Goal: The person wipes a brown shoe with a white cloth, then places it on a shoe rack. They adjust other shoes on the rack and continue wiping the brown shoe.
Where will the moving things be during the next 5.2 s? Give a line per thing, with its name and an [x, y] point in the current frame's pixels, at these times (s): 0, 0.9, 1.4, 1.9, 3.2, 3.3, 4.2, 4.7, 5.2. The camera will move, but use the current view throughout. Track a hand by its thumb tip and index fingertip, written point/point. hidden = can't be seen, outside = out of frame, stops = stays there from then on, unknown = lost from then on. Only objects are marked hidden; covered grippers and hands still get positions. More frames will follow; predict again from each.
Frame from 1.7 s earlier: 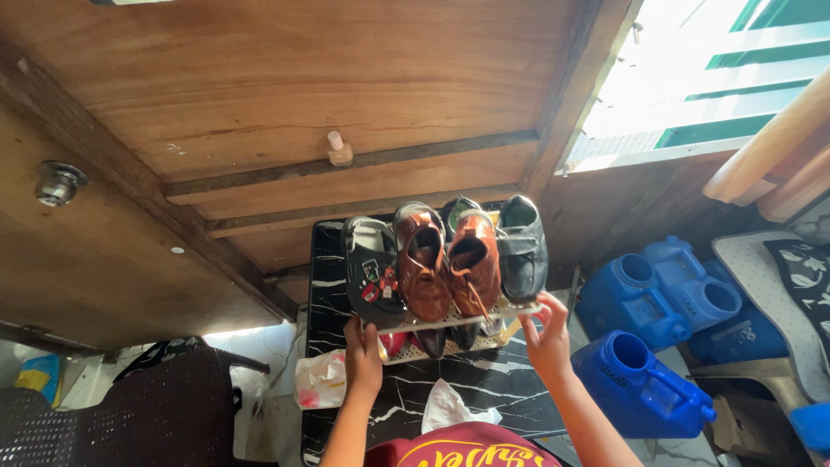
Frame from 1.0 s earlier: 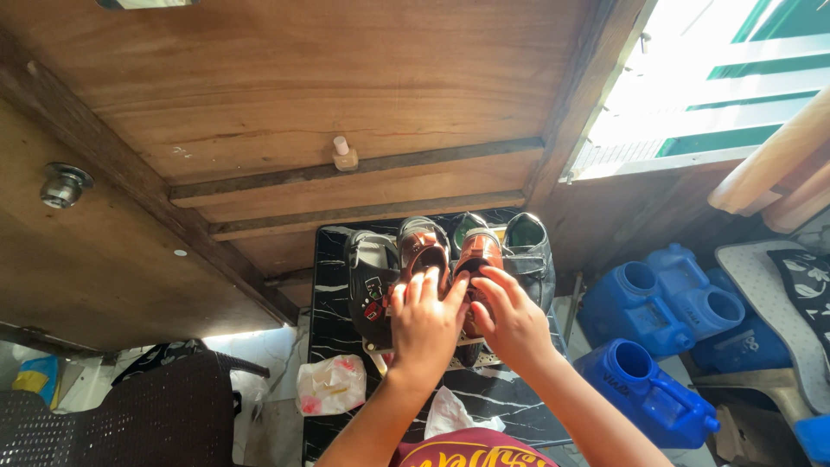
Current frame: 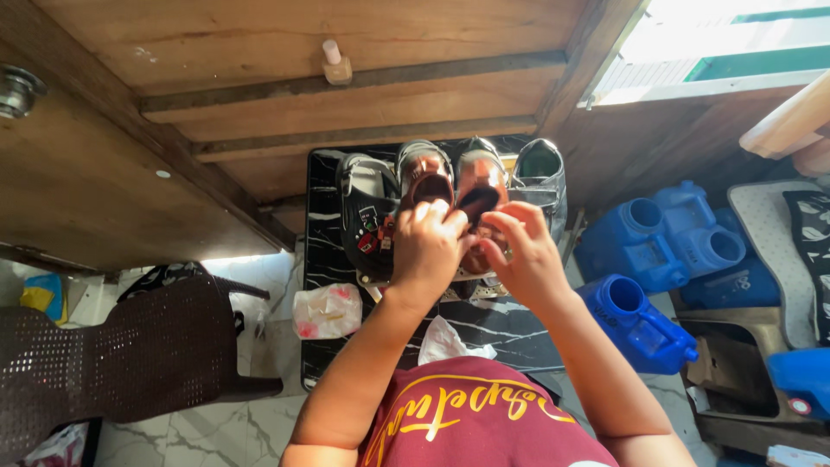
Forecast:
brown leather lace-up shoe: [425, 192] [236, 236] [223, 238] [229, 240] [430, 191] [440, 191] [427, 196] [428, 196] [430, 202]
brown leather lace-up shoe: [481, 201] [301, 187] [293, 196] [300, 200] [484, 217] [489, 222] [482, 223] stops
black clog with grey insole: [421, 153] [421, 201] [416, 189] [415, 184] [417, 155] stops
black strap shoe with green insole: [538, 185] [538, 185] [538, 185] [538, 185] [538, 185] [538, 185] [532, 201] stops
left hand: [476, 238]/[464, 225] [302, 225]/[266, 229] [292, 232]/[256, 235] [297, 233]/[265, 237] [480, 243]/[465, 233] [488, 245]/[475, 233] [473, 237]/[462, 217] [480, 270]/[472, 210] [485, 245]/[466, 217]
right hand: [484, 243]/[490, 215] [434, 207]/[426, 185] [384, 209]/[395, 200] [383, 199]/[393, 190] [568, 203]/[577, 187] [561, 206]/[574, 186] [522, 219]/[537, 190] stops

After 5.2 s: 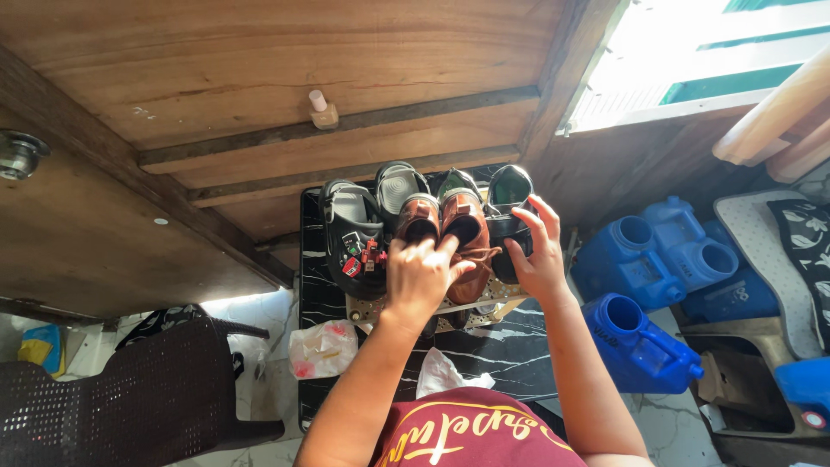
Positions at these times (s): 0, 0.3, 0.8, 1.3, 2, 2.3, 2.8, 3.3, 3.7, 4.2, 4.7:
black clog with red charms: [354, 239] [354, 239] [354, 239] [354, 239] [358, 240] [360, 240] [359, 240] [362, 235] [362, 234] [356, 221] [354, 221]
black strap shoe with green insole: [510, 221] [514, 220] [506, 211] [513, 219] [517, 215] [519, 216] [516, 214] [518, 209] [517, 207] [510, 195] [506, 198]
white perforated shoe rack: [447, 307] [447, 307] [447, 307] [447, 307] [447, 307] [447, 307] [443, 298] [448, 292] [450, 290] [443, 275] [440, 277]
left hand: [474, 268]/[454, 242] [475, 267]/[449, 246] [471, 269]/[454, 243] [394, 293]/[375, 282] [362, 286]/[334, 264] [353, 280]/[327, 257] [363, 273]/[332, 252] [367, 268]/[335, 248] [368, 267]/[333, 247] [360, 252]/[330, 231] [407, 327]/[406, 322]
right hand: [509, 241]/[516, 211] [510, 236]/[536, 198] [505, 227]/[525, 185] [546, 244]/[547, 214] [526, 255]/[545, 224] [542, 250]/[547, 225] [525, 258]/[540, 223] [526, 251]/[541, 218] [526, 249]/[541, 215] [519, 235]/[534, 204] [484, 306]/[484, 301]

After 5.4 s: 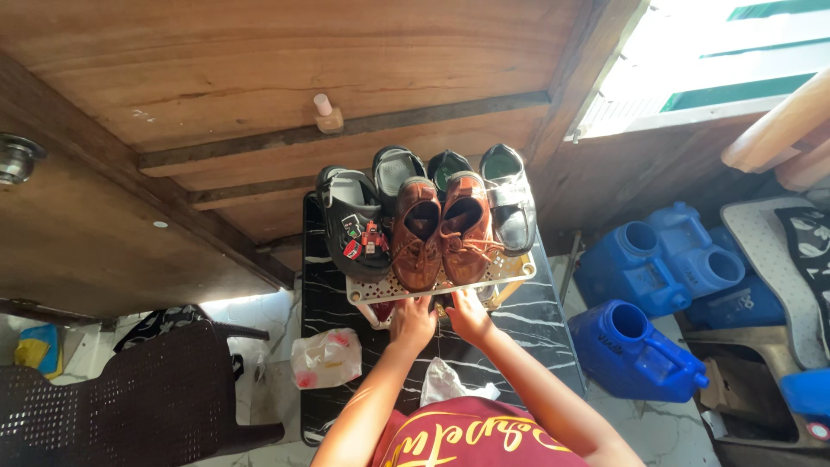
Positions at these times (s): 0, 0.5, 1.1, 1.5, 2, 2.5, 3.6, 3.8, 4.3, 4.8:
left hand: [438, 313]/[428, 284] [433, 279]/[432, 247] [419, 268]/[411, 242] [418, 267]/[411, 241] [419, 268]/[410, 239] [413, 265]/[403, 239] [432, 289]/[435, 255] [436, 287]/[430, 255] [409, 301]/[398, 290] [419, 318]/[412, 296]
right hand: [449, 312]/[447, 284] [458, 290]/[459, 275] [471, 290]/[466, 290] [470, 275]/[459, 282] [454, 271]/[448, 271] [470, 272]/[465, 264] [464, 314]/[456, 328] [462, 311]/[452, 326] [465, 308]/[460, 321] [424, 310]/[427, 274]

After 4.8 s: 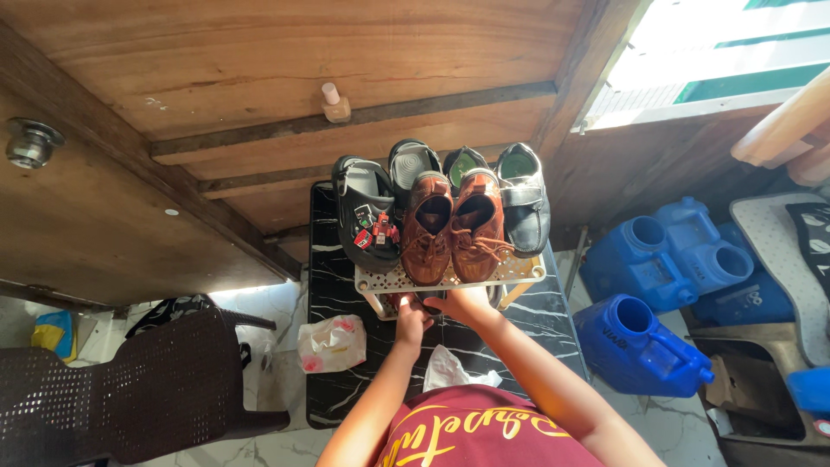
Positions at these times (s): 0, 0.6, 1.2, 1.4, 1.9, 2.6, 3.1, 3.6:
black strap shoe with green insole: [523, 200] [523, 200] [523, 200] [523, 200] [523, 200] [523, 200] [523, 200] [505, 180]
left hand: [423, 312]/[416, 289] [428, 332]/[429, 308] [423, 327]/[423, 322] [414, 347]/[424, 320] [416, 340]/[417, 305] [392, 306]/[388, 295] [373, 276]/[345, 237] [369, 268]/[342, 229]
right hand: [428, 303]/[432, 267] [430, 295]/[450, 274] [430, 305]/[436, 279] [430, 308]/[443, 286] [444, 325]/[444, 290] [481, 306]/[480, 299] [508, 258]/[534, 225] [506, 238]/[522, 209]

